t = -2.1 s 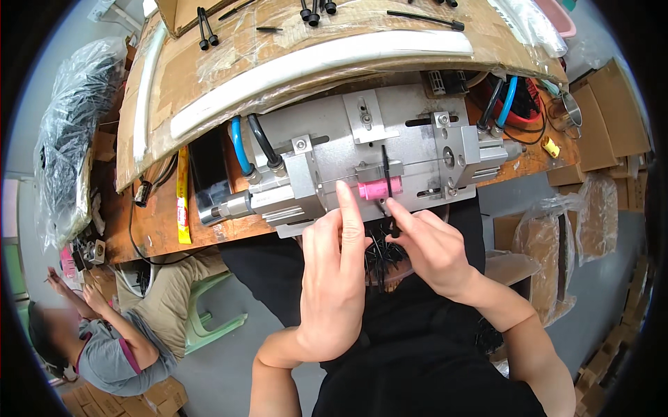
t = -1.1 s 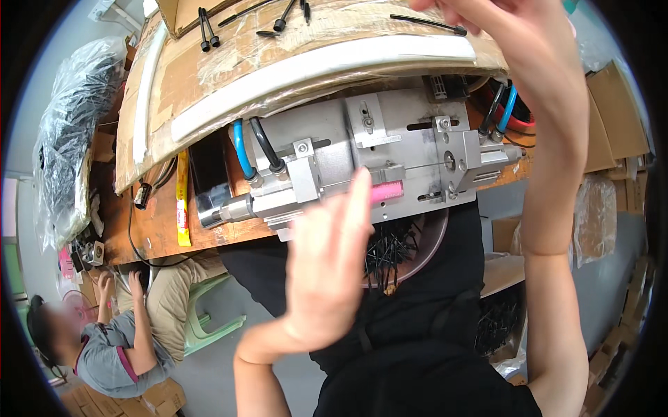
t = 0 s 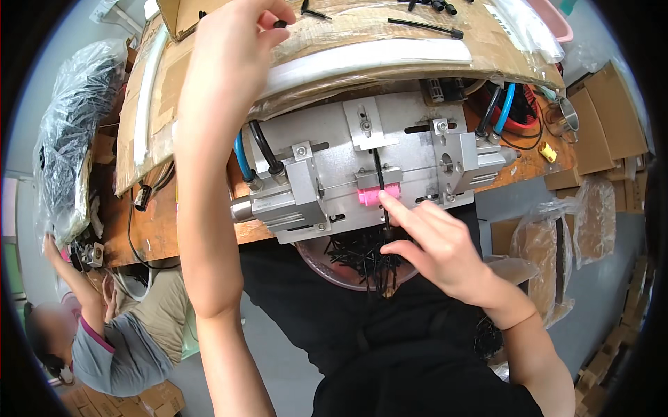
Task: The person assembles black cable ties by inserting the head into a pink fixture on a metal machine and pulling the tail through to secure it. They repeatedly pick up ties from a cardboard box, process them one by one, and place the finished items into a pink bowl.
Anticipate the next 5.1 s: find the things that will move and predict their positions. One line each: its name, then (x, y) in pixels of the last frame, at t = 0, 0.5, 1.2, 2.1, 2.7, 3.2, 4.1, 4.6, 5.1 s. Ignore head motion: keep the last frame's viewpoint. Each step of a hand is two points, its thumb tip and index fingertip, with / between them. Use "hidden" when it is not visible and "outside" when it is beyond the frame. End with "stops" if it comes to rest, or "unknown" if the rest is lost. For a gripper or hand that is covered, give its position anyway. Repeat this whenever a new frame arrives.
black plastic tie: (280, 23) (368, 187) (383, 204) hidden hidden hidden hidden hidden hidden
black plastic tie: (208, 33) (208, 33) (397, 189) hidden hidden hidden hidden hidden hidden
black plastic tie: (201, 36) (201, 36) (201, 36) (226, 38) (248, 59) (198, 54) (378, 175) hidden hidden
black plastic tie: hidden hidden hidden hidden hidden hidden (468, 122) (379, 181) (383, 198)
left hand: (277, 38)/(284, 19) (364, 255)/(370, 199) (370, 261)/(374, 207) (220, 74)/(223, 57) (237, 77)/(237, 57) (210, 100)/(207, 74) (373, 242)/(377, 189) (371, 264)/(357, 214) (353, 251)/(352, 195)
right hand: (391, 239)/(383, 191) (249, 12)/(244, 7) (403, 241)/(404, 200) (244, 42)/(254, 35) (257, 55)/(239, 48) outside (498, 186)/(475, 157) (380, 235)/(381, 188) (394, 235)/(397, 174)

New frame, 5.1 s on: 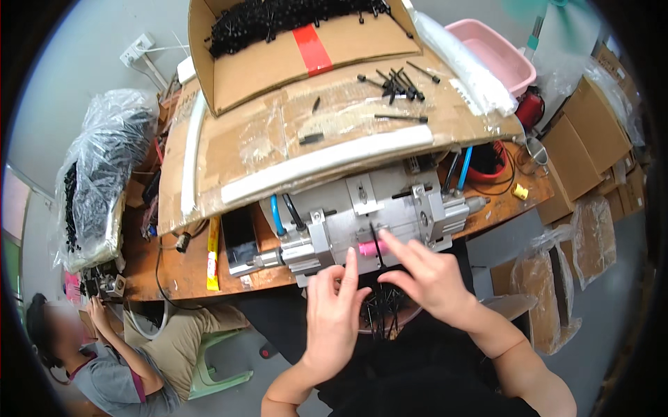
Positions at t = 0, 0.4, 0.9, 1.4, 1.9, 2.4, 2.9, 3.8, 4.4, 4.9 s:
black plastic tie: (399, 24) (399, 24) (391, 33) (362, 38) (381, 219) (374, 232) (378, 240) hidden hidden hidden
black plastic tie: hidden hidden hidden (336, 87) (336, 87) (336, 87) (336, 87) (293, 146) (372, 207) (388, 232)
left hand: (358, 289)/(355, 245) (366, 88)/(379, 78) (366, 90)/(365, 84) (320, 111)/(320, 91) (384, 273)/(380, 263) (376, 282)/(378, 241) (346, 196)/(358, 159) (300, 178)/(289, 130) (361, 248)/(368, 218) (373, 280)/(387, 245)
right hand: (388, 275)/(387, 229) (428, 66)/(428, 58) (410, 43)/(407, 43) (380, 69)/(385, 69) (381, 254)/(379, 252) (436, 233)/(432, 228) (407, 144)/(413, 139) (371, 92)/(364, 87) (376, 177)/(373, 175) (401, 215)/(397, 208)

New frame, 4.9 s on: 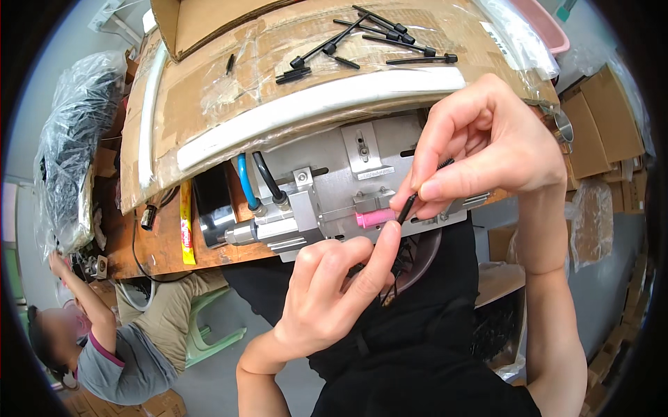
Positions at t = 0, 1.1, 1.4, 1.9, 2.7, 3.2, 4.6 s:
black plastic tie: (403, 214) (386, 225) hidden hidden hidden hidden hidden
black plastic tie: (316, 49) (316, 49) (338, 87) (390, 195) (394, 249) (377, 190) hidden
black plastic tie: (345, 33) (345, 33) (345, 33) (345, 33) (345, 33) (345, 33) (369, 27)
small black pointed tip: (347, 62) (347, 62) (374, 91) (424, 155) (400, 209) (375, 175) hidden
small black pointed tip: hidden hidden hidden (288, 83) (288, 83) (288, 83) (477, 38)
left hand: (375, 268)/(399, 231) (340, 125)/(346, 90) (280, 38)/(289, 17) (378, 249)/(384, 208) (398, 293)/(394, 247) (389, 250)/(385, 203) (352, 65)/(360, 50)
right hand: (428, 198)/(422, 185) (373, 40)/(382, 39) (359, 22)/(363, 19) (419, 134)/(408, 141) (407, 220)/(390, 206) (446, 202)/(441, 193) (467, 41)/(457, 33)

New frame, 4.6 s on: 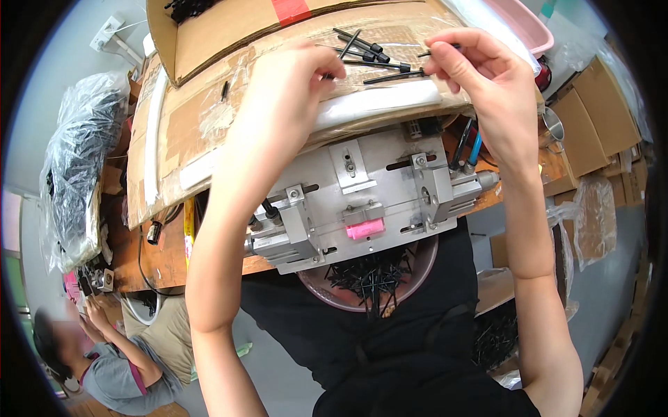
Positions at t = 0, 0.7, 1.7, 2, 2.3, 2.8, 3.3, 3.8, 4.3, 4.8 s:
black plastic tie: (397, 76) (397, 76) (397, 76) (397, 76) (351, 64) (351, 83) (382, 208) (387, 287) (362, 212) (366, 208)
black plastic tie: (345, 50) (369, 209) (364, 209) hidden hidden hidden hidden hidden hidden hidden
small black pointed tip: hidden (258, 109) (258, 109) (259, 100) (278, 108) (324, 131) (392, 170) (389, 230) (356, 193) (362, 192)
small black pointed tip: (438, 50) (384, 176) (362, 192) hidden hidden hidden hidden hidden hidden hidden
left hand: (332, 87)/(338, 73) (346, 257)/(365, 221) (367, 268)/(367, 220) (390, 258)/(399, 203) (431, 94)/(419, 80) (363, 147)/(370, 123) (358, 262)/(380, 222) (388, 327)/(396, 273) (367, 278)/(370, 228) (367, 271)/(369, 221)
right hand: (434, 53)/(426, 46) (382, 165)/(373, 172) (405, 180)/(396, 171) (259, 88)/(253, 83) (412, 20)/(402, 11) (450, 66)/(441, 65) (393, 158)/(384, 165) (387, 237)/(388, 240) (413, 203)/(402, 192) (430, 190)/(421, 183)

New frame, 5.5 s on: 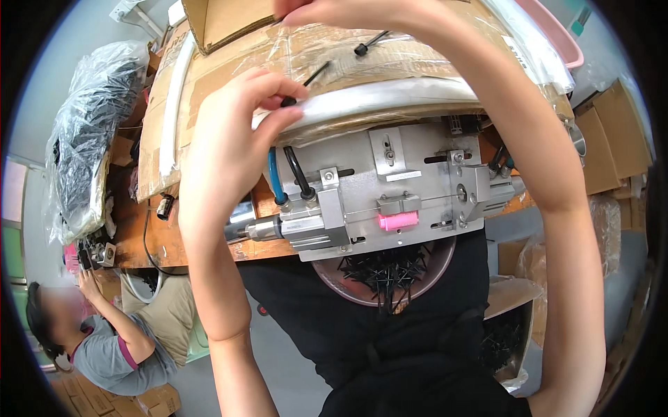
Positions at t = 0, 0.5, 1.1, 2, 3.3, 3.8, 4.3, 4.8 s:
pink plastic bowl: (384, 267) (384, 267) (384, 267) (384, 267) (516, 313) (514, 396) (557, 369) (572, 317)
black plastic tie: (308, 81) (429, 199) (432, 284) (403, 198) hidden hidden hidden hidden
small black pointed tip: (279, 20) (461, 165) (451, 229) (397, 178) hidden hidden hidden hidden
left hand: (294, 110)/(301, 93) (393, 247)/(421, 211) (414, 326)/(432, 274) (392, 264)/(404, 213) (478, 299)/(504, 289) (440, 254)/(448, 248) (420, 251)/(425, 242) (395, 247)/(393, 241)
right hand: (296, 25)/(290, 20) (458, 155)/(441, 155) (443, 244)/(437, 241) (503, 207)/(489, 197) (566, 331)/(581, 305) outside/(562, 401) (562, 412)/(578, 403) (571, 364)/(579, 361)

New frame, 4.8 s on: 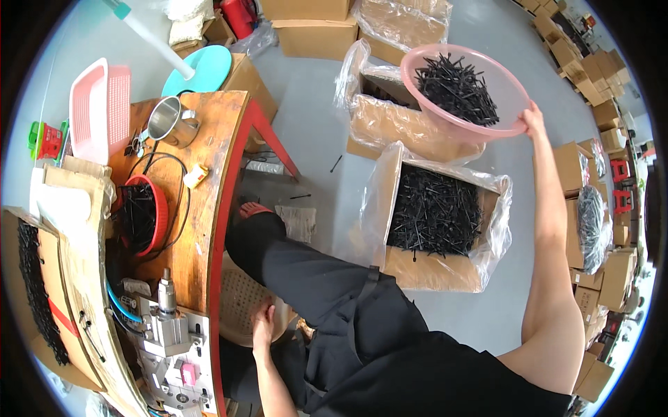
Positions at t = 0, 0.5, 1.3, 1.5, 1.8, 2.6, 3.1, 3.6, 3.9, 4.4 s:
pink plastic bowl: (466, 93) (460, 130) (446, 94) (439, 79) (444, 59) (444, 71) (325, 274) (245, 288) (251, 310) (261, 310)
left hand: (272, 306)/(270, 301) (276, 314)/(274, 310) (280, 330)/(277, 325) (278, 333)/(276, 328) (279, 333)/(277, 328) (269, 306)/(266, 299) outside unknown
right hand: (524, 115)/(527, 99) (513, 145)/(508, 141) (491, 117)/(493, 114) (481, 95)/(488, 95) (476, 54)/(481, 33) (461, 14)/outside (336, 187)/(300, 155) (279, 257)/(268, 221) (277, 265)/(263, 238) (281, 276)/(261, 251)

